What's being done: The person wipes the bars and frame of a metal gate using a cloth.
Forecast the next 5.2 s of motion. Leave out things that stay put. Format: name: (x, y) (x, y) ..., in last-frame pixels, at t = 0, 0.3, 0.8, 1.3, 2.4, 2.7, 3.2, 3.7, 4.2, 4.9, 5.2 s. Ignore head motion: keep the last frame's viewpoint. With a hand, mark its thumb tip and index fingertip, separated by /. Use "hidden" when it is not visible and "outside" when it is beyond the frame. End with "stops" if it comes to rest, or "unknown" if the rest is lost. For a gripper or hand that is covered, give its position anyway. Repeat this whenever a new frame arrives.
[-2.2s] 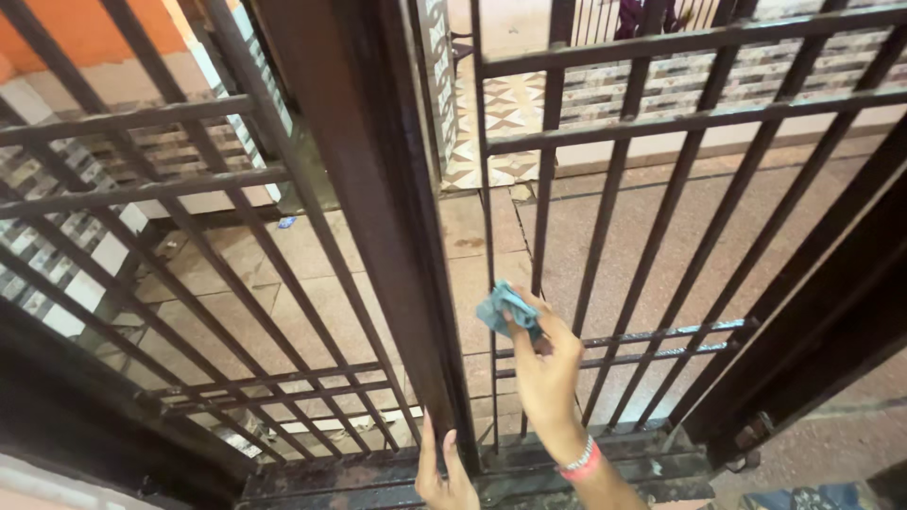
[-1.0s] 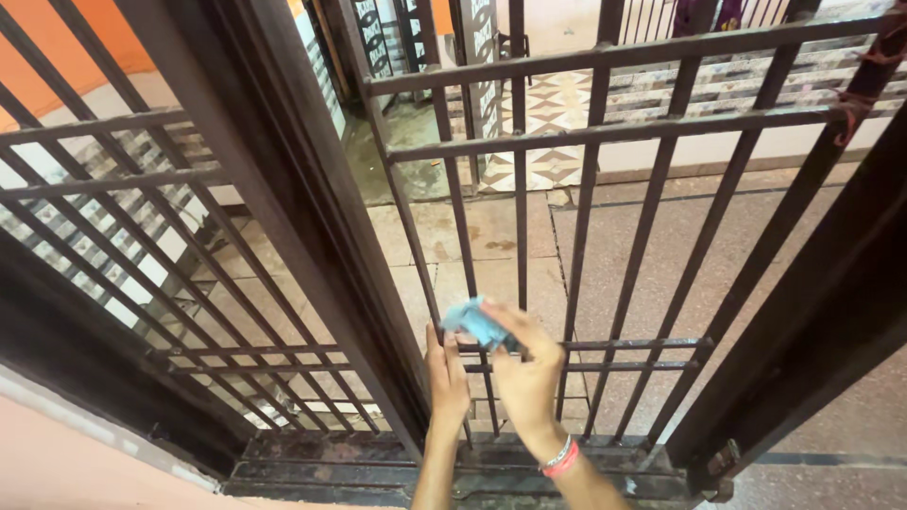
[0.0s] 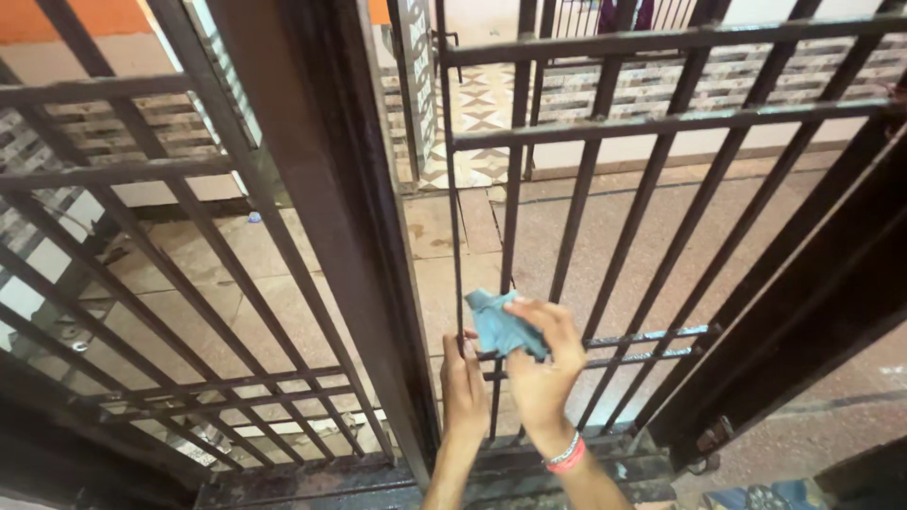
blue cleaning cloth: (503, 326) (501, 345) (498, 349) (545, 355) (564, 327) (554, 360) (538, 379) (528, 387) (571, 377) (618, 366) (584, 373)
right hand: (523, 344)/(516, 307) (509, 350)/(511, 322) (498, 347)/(507, 326) (538, 353)/(557, 338) (548, 319)/(573, 308) (552, 366)/(555, 338) (557, 397)/(534, 359) (547, 400)/(520, 367) (592, 392)/(566, 358) (637, 386)/(610, 346) (607, 392)/(579, 354)

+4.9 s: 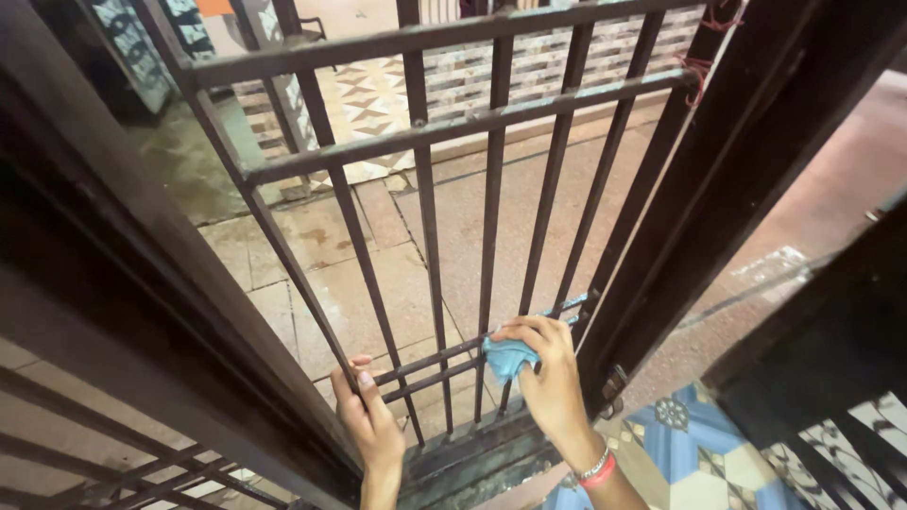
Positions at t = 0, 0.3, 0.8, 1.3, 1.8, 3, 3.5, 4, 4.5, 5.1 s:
blue cleaning cloth: (509, 356) (478, 371) (498, 370) (488, 368) (484, 367) (575, 321) (577, 341) (584, 333) (599, 328) (558, 341)
right hand: (530, 371)/(498, 338) (504, 383)/(470, 354) (521, 370)/(493, 351) (510, 378)/(482, 350) (513, 371)/(485, 337) (595, 327)/(573, 296) (569, 332)/(578, 318) (585, 327)/(575, 320) (599, 324)/(596, 314) (563, 335)/(569, 326)

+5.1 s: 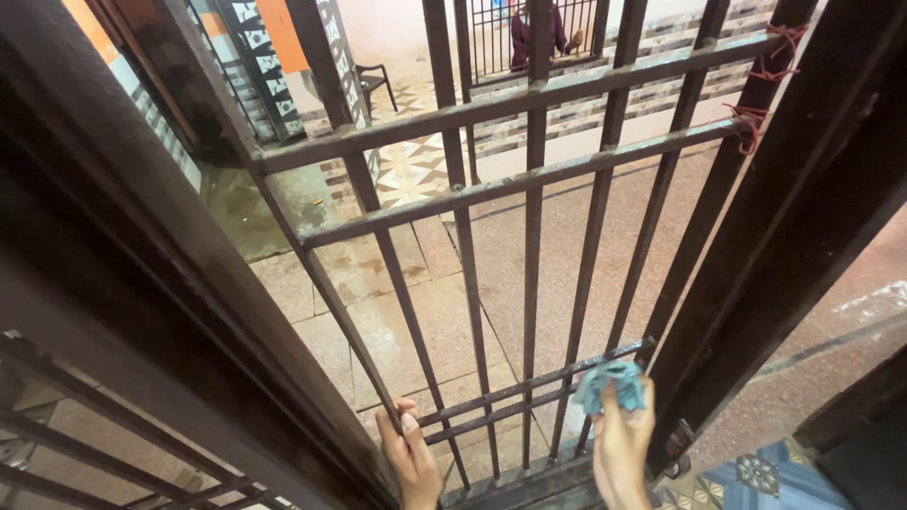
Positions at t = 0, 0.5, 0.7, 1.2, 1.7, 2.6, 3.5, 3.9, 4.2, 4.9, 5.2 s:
blue cleaning cloth: (609, 387) (609, 387) (605, 388) (557, 402) (565, 405) (526, 420) (505, 431) (484, 436) (463, 443) (465, 480) (436, 459)
left hand: (406, 419)/(411, 407) (406, 418)/(412, 408) (406, 419)/(413, 408) (405, 416)/(411, 406) (406, 416)/(413, 406) (408, 415)/(416, 406) (408, 414)/(416, 409) (405, 417)/(413, 413) (404, 419)/(413, 411) (460, 482)/(439, 468) (443, 464)/(425, 444)
right hand: (615, 381)/(622, 371) (604, 385)/(609, 374) (612, 382)/(619, 378) (562, 399)/(571, 384) (557, 404)/(566, 393) (515, 417)/(531, 403) (499, 432)/(515, 411) (470, 443)/(482, 415) (462, 450)/(469, 421) (497, 506)/(481, 472) (619, 409)/(602, 392)

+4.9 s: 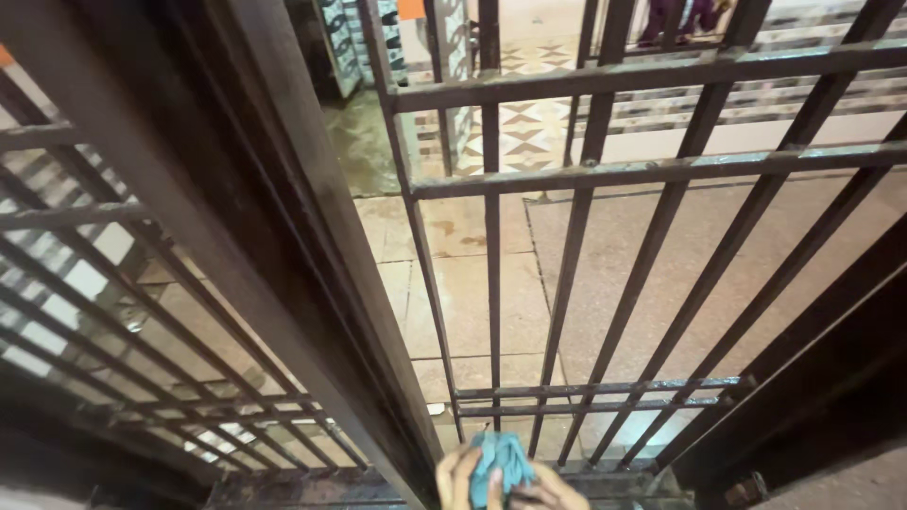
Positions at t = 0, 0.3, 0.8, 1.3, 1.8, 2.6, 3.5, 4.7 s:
blue cleaning cloth: (499, 465) (477, 439) (484, 436) (489, 439) (476, 434) (488, 443) (495, 428) (503, 453)
left hand: (493, 465)/(476, 446) (483, 445)/(469, 422) (488, 445)/(474, 417) (489, 452)/(485, 417) (478, 450)/(478, 413) (483, 444)/(473, 427) (494, 431)/(493, 424) (495, 454)/(487, 432)
right hand: (526, 500)/(515, 461) (684, 445)/(668, 422) (752, 375)/(787, 323) (778, 284)/(747, 321) (750, 289)/(738, 317) (747, 301)/(740, 321) (733, 298)/(725, 314) (737, 302)/(733, 322)

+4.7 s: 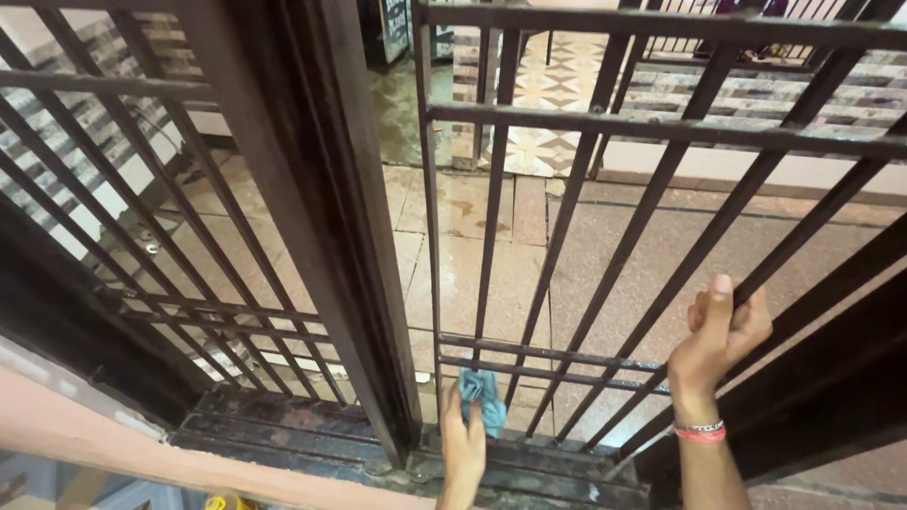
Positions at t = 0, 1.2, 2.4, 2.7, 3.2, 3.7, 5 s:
blue cleaning cloth: (482, 398) (481, 399) (475, 442) (473, 447) (470, 458) (488, 456) (540, 445)
left hand: (475, 397)/(471, 378) (477, 402)/(473, 383) (469, 445)/(469, 426) (459, 448)/(454, 418) (448, 463)/(455, 422) (467, 451)/(467, 427) (460, 433)/(472, 420)
right hand: (726, 279)/(719, 299) (718, 280)/(711, 301) (720, 279)/(713, 306) (720, 281)/(713, 307) (720, 285)/(712, 306) (631, 388)/(692, 381) (593, 421)/(587, 416)

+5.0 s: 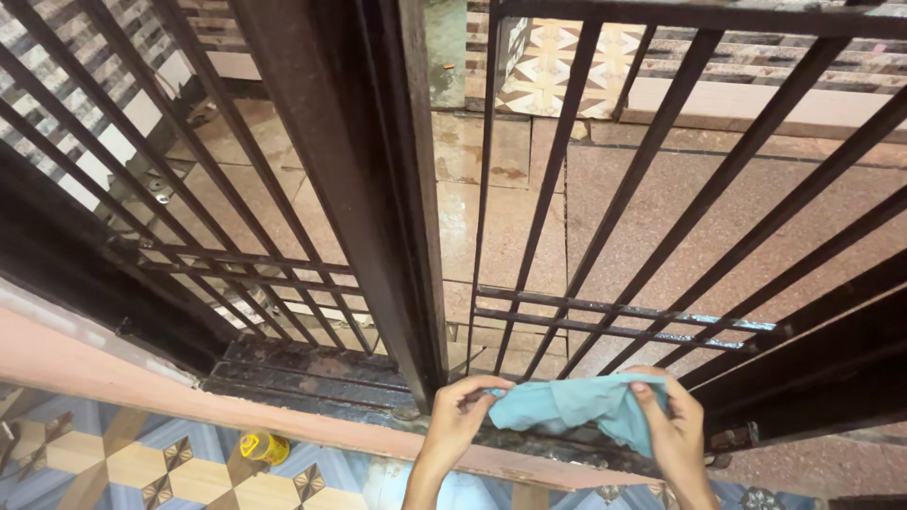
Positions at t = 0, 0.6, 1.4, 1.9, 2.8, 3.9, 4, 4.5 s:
blue cleaning cloth: (581, 407) (573, 440) (561, 415) (563, 413) (539, 434) (531, 438) (531, 440) (544, 434)
left hand: (497, 393)/(509, 381) (534, 422)/(528, 410) (490, 387)/(500, 395) (511, 384)/(505, 399) (526, 395)/(536, 379) (511, 392)/(504, 379) (518, 394)/(508, 384) (525, 406)/(521, 389)
right hand: (637, 384)/(628, 378) (620, 392)/(607, 385) (607, 402)/(596, 399) (607, 395)/(594, 392) (550, 435)/(542, 436) (566, 423)/(552, 401) (565, 426)/(550, 408) (564, 432)/(555, 400)

